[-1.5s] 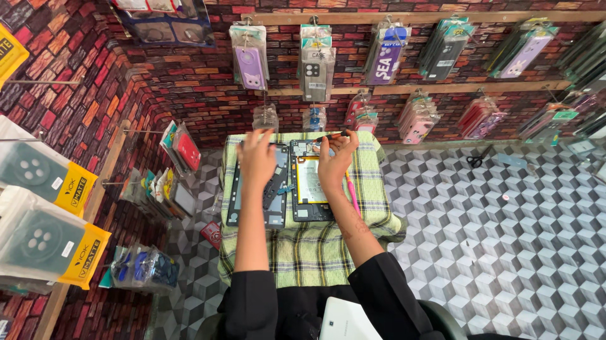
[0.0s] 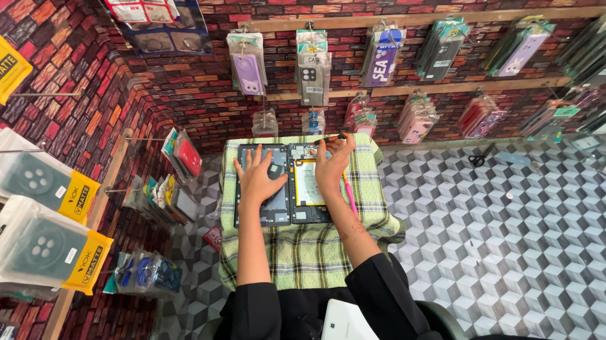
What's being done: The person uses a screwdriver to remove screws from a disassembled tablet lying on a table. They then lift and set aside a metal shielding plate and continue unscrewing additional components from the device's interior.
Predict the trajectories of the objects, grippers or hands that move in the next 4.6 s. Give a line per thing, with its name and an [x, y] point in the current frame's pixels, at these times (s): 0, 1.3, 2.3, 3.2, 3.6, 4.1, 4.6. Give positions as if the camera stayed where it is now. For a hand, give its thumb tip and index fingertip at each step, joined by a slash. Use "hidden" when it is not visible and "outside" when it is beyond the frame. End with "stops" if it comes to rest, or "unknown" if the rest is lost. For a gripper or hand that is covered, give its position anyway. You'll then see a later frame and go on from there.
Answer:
orange and black screwdriver: [330, 139] [305, 125] [299, 135] [317, 131] stops
left hand: [287, 179]/[271, 152] [297, 166]/[293, 151] [275, 165]/[272, 150] [275, 165]/[274, 156] stops
right hand: [322, 142]/[343, 132] [303, 131]/[307, 114] [302, 145]/[300, 126] [308, 135]/[329, 119] [314, 135]/[327, 120] [318, 136]/[330, 120] [311, 137]/[330, 121]

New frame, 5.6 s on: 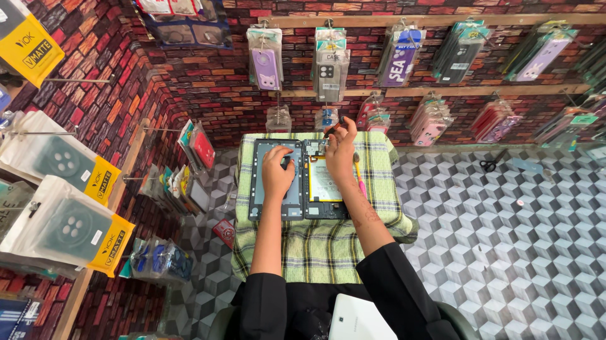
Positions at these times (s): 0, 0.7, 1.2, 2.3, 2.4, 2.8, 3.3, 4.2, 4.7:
orange and black screwdriver: [332, 129] [331, 131] [332, 132] [334, 133] [332, 132] [339, 130] [321, 141] [321, 139] [332, 134]
right hand: [331, 135]/[346, 117] [332, 135]/[344, 120] [332, 134]/[344, 124] [330, 134]/[347, 124] [333, 134]/[346, 122] [333, 134]/[353, 122] [318, 144]/[336, 126] [314, 146]/[333, 130] [326, 135]/[347, 126]

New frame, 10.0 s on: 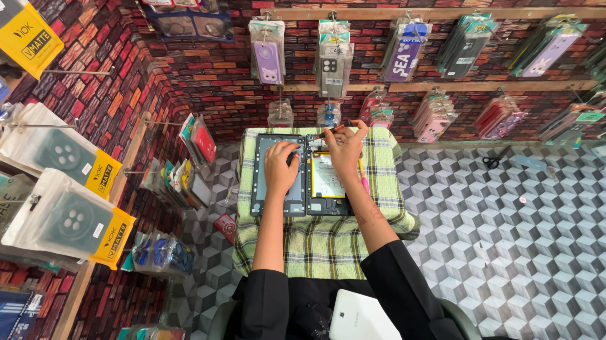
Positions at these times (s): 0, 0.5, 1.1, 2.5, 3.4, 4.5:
orange and black screwdriver: [334, 130] [334, 130] [334, 130] [328, 131] [321, 132] [320, 130]
left hand: [297, 155]/[297, 146] [304, 157]/[303, 143] [314, 159]/[306, 143] stops
right hand: [327, 130]/[349, 123] [327, 130]/[349, 123] [328, 129]/[350, 122] [323, 133]/[343, 122] [315, 139]/[332, 123] [316, 140]/[332, 123]

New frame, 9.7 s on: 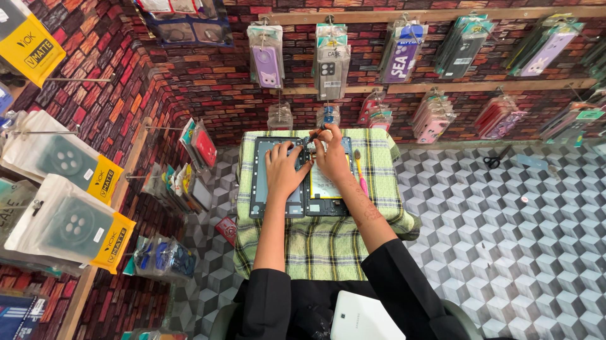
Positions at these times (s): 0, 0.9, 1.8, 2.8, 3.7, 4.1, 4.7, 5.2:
orange and black screwdriver: [315, 135] [324, 131] [334, 126] [282, 155] [323, 172] [323, 183] [340, 220] [346, 231]
small blue circuit board: hidden hidden hidden hidden [320, 179] [324, 192] [339, 204] [337, 208]
black shielding plate: hidden [281, 184] [279, 171] [274, 170] stops
left hand: [311, 162]/[300, 148] [300, 179]/[296, 145] [293, 174]/[289, 144] [279, 167]/[276, 138] [268, 165]/[264, 140] [269, 164]/[265, 140] [270, 159]/[266, 141] [276, 159]/[272, 143]
right hand: [315, 141]/[326, 125] [319, 137]/[336, 124] [334, 128]/[350, 114] [295, 166]/[288, 155] [329, 177]/[327, 169] [330, 192]/[325, 181] [345, 212]/[339, 205] [341, 218]/[336, 208]

